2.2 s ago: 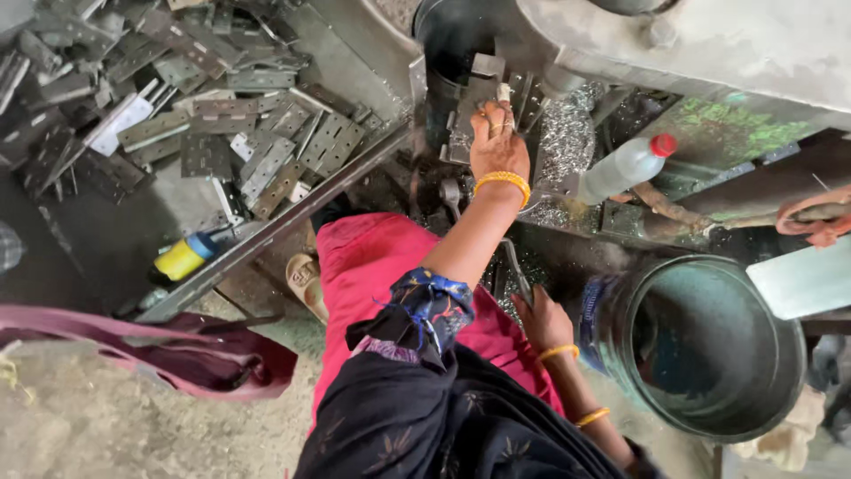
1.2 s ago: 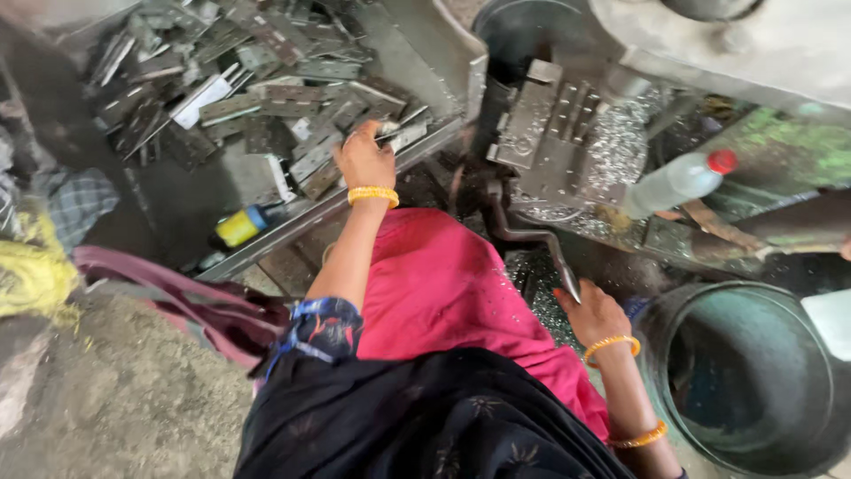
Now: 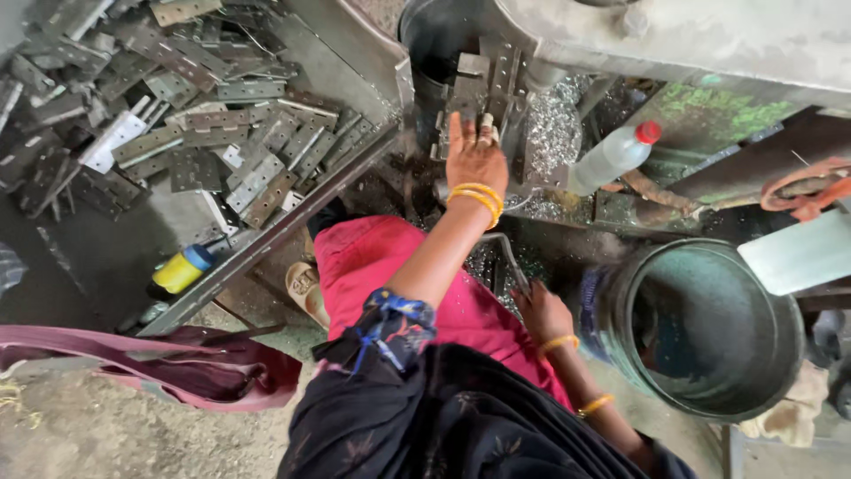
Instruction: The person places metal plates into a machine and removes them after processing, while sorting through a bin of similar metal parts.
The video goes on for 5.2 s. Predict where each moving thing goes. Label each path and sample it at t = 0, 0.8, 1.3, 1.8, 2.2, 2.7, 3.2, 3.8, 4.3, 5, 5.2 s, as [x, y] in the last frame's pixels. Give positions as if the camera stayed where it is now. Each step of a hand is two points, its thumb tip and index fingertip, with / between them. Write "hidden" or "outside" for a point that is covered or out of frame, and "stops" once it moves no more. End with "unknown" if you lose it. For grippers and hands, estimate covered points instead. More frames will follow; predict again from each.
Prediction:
steel hinge plate: [500, 120] [505, 102] [503, 99] [500, 105] [513, 108] [499, 140] [491, 131] [501, 125] [497, 138] [491, 109] [479, 86]
left hand: [489, 151]/[489, 127] [489, 128]/[487, 106] [488, 127]/[493, 99] [484, 148]/[487, 122] [521, 156]/[524, 133] [485, 189]/[480, 187] [486, 162]/[481, 145] [487, 162]/[487, 140] [485, 158]/[480, 158] [483, 135]/[482, 105] [403, 154]/[404, 131]
right hand: [514, 289]/[533, 292] [519, 283]/[540, 287] [518, 279]/[539, 282] [515, 280]/[537, 276] [518, 264]/[539, 262] [521, 268]/[545, 264] [529, 275]/[549, 274] [512, 276]/[530, 278] [515, 284]/[532, 283] [506, 294]/[525, 295] [512, 293]/[531, 292]

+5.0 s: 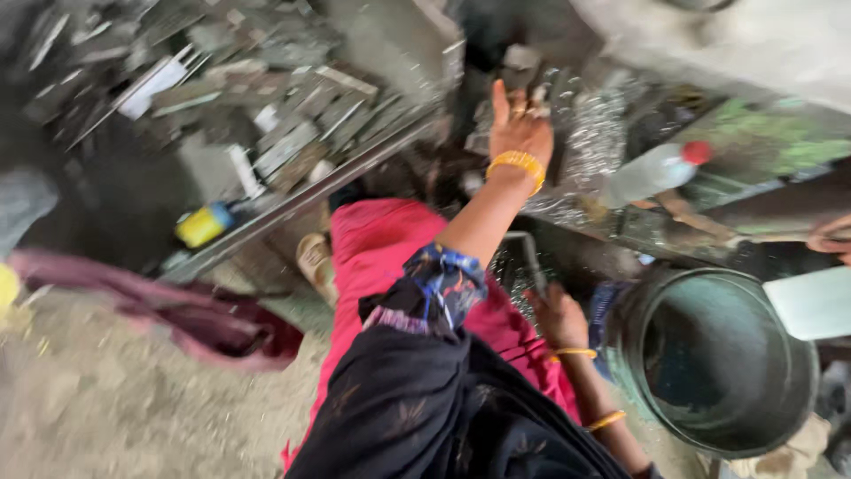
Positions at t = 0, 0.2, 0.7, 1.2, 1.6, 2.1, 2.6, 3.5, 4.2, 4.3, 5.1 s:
bent metal machine lever: [527, 241] [525, 233] [520, 230] [513, 225] [532, 231] [532, 229] [530, 235] [526, 232] [553, 234] [553, 238] [544, 241]
steel hinge plate: [553, 101] [550, 74] [550, 74] [550, 74] [550, 74] hidden hidden hidden hidden hidden hidden
steel hinge plate: [286, 148] [286, 148] [255, 118] [519, 139] [537, 134] [551, 108] [555, 111] [552, 88] [562, 112] [559, 121] [553, 131]
left hand: [532, 128]/[535, 98] [448, 135]/[452, 112] [271, 131]/[272, 135] [500, 139]/[505, 117] [528, 166]/[521, 161] [536, 151]/[531, 148] [540, 144]/[535, 129] [543, 121]/[540, 100] [562, 157]/[555, 149] [562, 157]/[552, 139] [541, 173]/[535, 145]
right hand: [525, 294]/[544, 298] [531, 293]/[550, 295] [527, 287]/[546, 289] [522, 278]/[539, 282] [537, 268]/[560, 277] [541, 271]/[553, 279] [535, 284]/[554, 291] [531, 285]/[548, 290] [554, 275]/[581, 260] [554, 276]/[582, 263] [547, 286]/[565, 282]

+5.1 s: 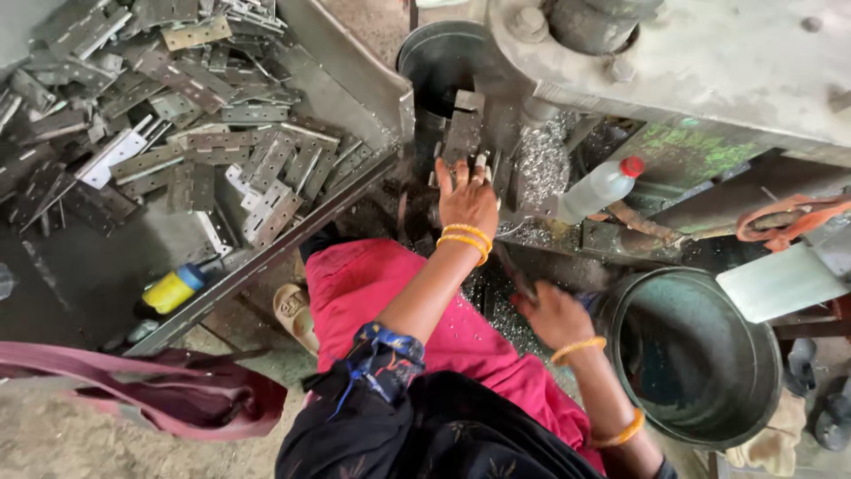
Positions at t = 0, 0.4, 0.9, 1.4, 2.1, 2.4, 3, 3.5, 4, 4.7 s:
bent metal machine lever: [505, 261] [502, 264] [503, 267] [489, 267] [489, 259] [492, 257] [503, 258] [495, 256] [490, 257] [499, 255]
steel hinge plate: [495, 160] [494, 161] [495, 151] [489, 133] [495, 125] [495, 125] [495, 125] [495, 125] hidden hidden
steel hinge plate: hidden hidden hidden hidden [273, 157] [303, 145] [486, 181] [486, 170] [486, 169] [499, 156]
left hand: [489, 200]/[480, 175] [480, 194]/[476, 174] [483, 180]/[481, 164] [481, 172]/[475, 148] [309, 173]/[291, 153] [323, 169]/[320, 149] [484, 202]/[476, 182] [486, 200]/[476, 178] [477, 192]/[473, 168] [485, 180]/[483, 163]
right hand: [515, 304]/[532, 297] [513, 304]/[528, 303] [513, 312]/[530, 310] [501, 318]/[520, 319] [506, 311]/[520, 310] [507, 311]/[519, 312] [511, 291]/[535, 291] [512, 302]/[530, 301] [508, 307]/[524, 303] [511, 308]/[527, 309]

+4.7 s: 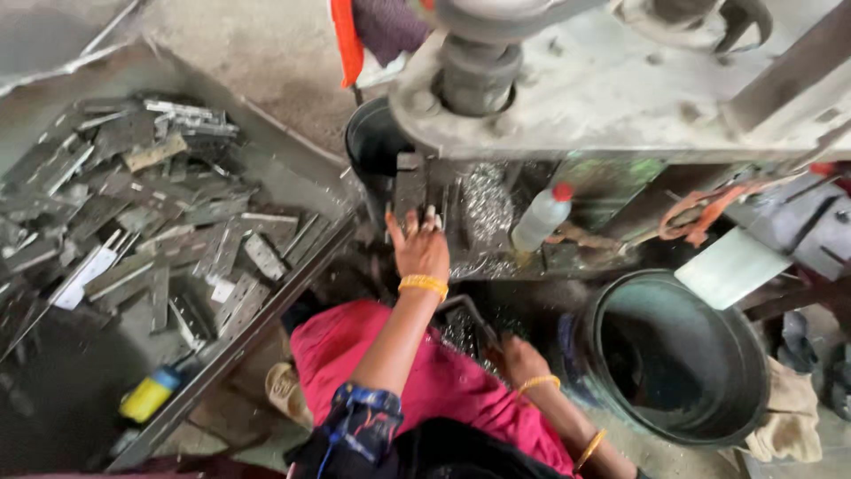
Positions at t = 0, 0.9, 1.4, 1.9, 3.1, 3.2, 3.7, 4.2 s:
bent metal machine lever: [465, 302] [457, 307] [462, 307] [456, 303] [449, 307] [447, 303] [447, 301] [456, 317]
steel hinge plate: hidden hidden hidden hidden hidden hidden [249, 240] [422, 238]
left hand: [434, 236]/[431, 221] [427, 221]/[424, 203] [441, 252]/[440, 232] [437, 248]/[441, 230] [224, 287]/[213, 273] [258, 262]/[252, 247] [253, 245]/[261, 220] [429, 268]/[419, 255]
right hand: [487, 351]/[503, 349] [482, 351]/[498, 344] [480, 354]/[500, 337] [477, 352]/[496, 335] [471, 351]/[497, 340] [471, 347]/[494, 335] [469, 348]/[495, 337] [465, 349]/[489, 332]

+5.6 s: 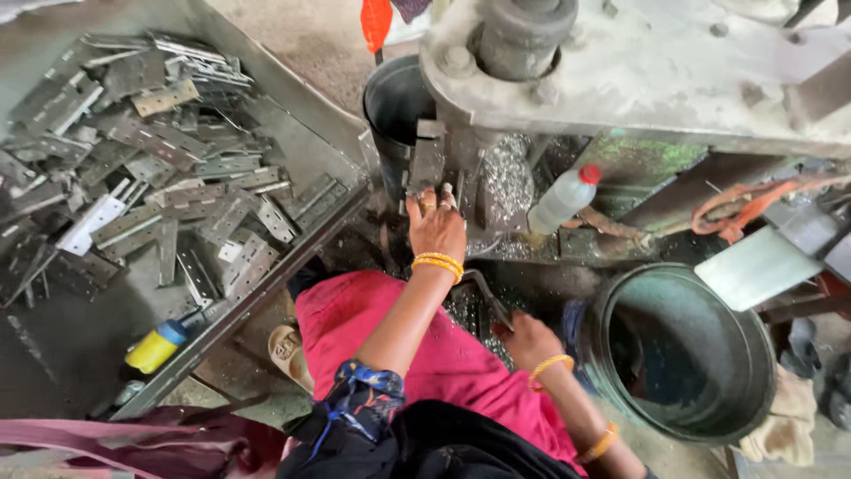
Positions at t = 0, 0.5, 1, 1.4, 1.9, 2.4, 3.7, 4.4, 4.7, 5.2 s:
steel hinge plate: [457, 190] [460, 183] [460, 172] [462, 162] [462, 210] [463, 185] [456, 196] [457, 195] [456, 184] [458, 171]
left hand: [458, 217]/[448, 195] [451, 210]/[449, 191] [450, 197]/[448, 177] [452, 193]/[449, 179] [457, 245]/[452, 218] [467, 216]/[457, 203] [457, 222]/[446, 198] [457, 222]/[449, 203] [450, 213]/[448, 190] [449, 209]/[449, 184]
right hand: [495, 322]/[512, 325] [496, 314]/[515, 313] [501, 324]/[512, 321] [494, 328]/[508, 332] [494, 315]/[518, 301] [496, 315]/[516, 296] [498, 310]/[519, 298] [494, 332]/[511, 328] [500, 321]/[516, 318] [492, 337]/[508, 335]

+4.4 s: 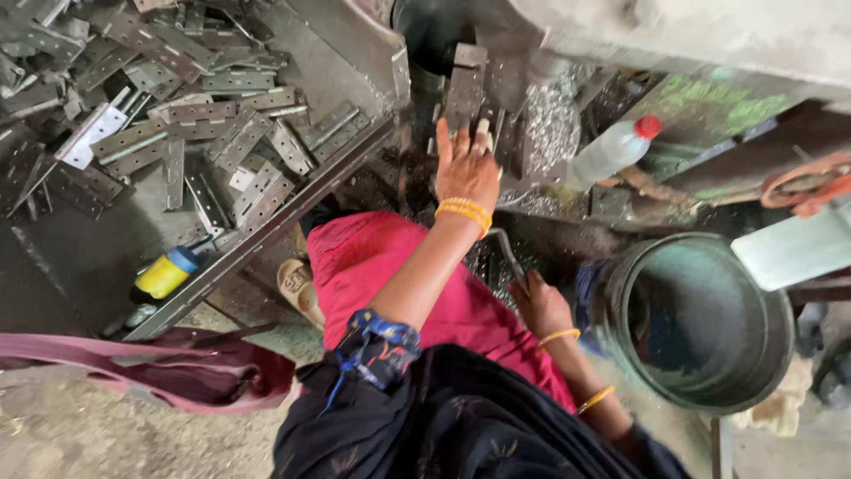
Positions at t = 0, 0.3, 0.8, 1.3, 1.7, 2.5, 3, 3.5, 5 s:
bent metal machine lever: [500, 236] [502, 230] [494, 239] [496, 240] [504, 225] [509, 219] [501, 223] [499, 231] [494, 234]
steel hinge plate: [495, 133] [494, 121] [497, 105] [489, 99] [494, 105] stops
steel hinge plate: [336, 130] [336, 130] [336, 130] [336, 130] [333, 123] [333, 112] [325, 131] [327, 123] [482, 143]
left hand: [488, 165]/[481, 142] [481, 154]/[481, 127] [481, 149]/[483, 121] [488, 133]/[483, 106] [326, 136]/[327, 109] [352, 124]/[321, 95] [304, 135]/[297, 132] [352, 134]/[314, 112] [494, 173]/[480, 136]
right hand: [512, 285]/[529, 282] [519, 275]/[536, 272] [509, 290]/[524, 289] [507, 291]/[526, 288] [520, 266]/[545, 255] [521, 265]/[547, 251] [511, 272]/[536, 259] [514, 280]/[538, 266] [514, 282]/[533, 282]

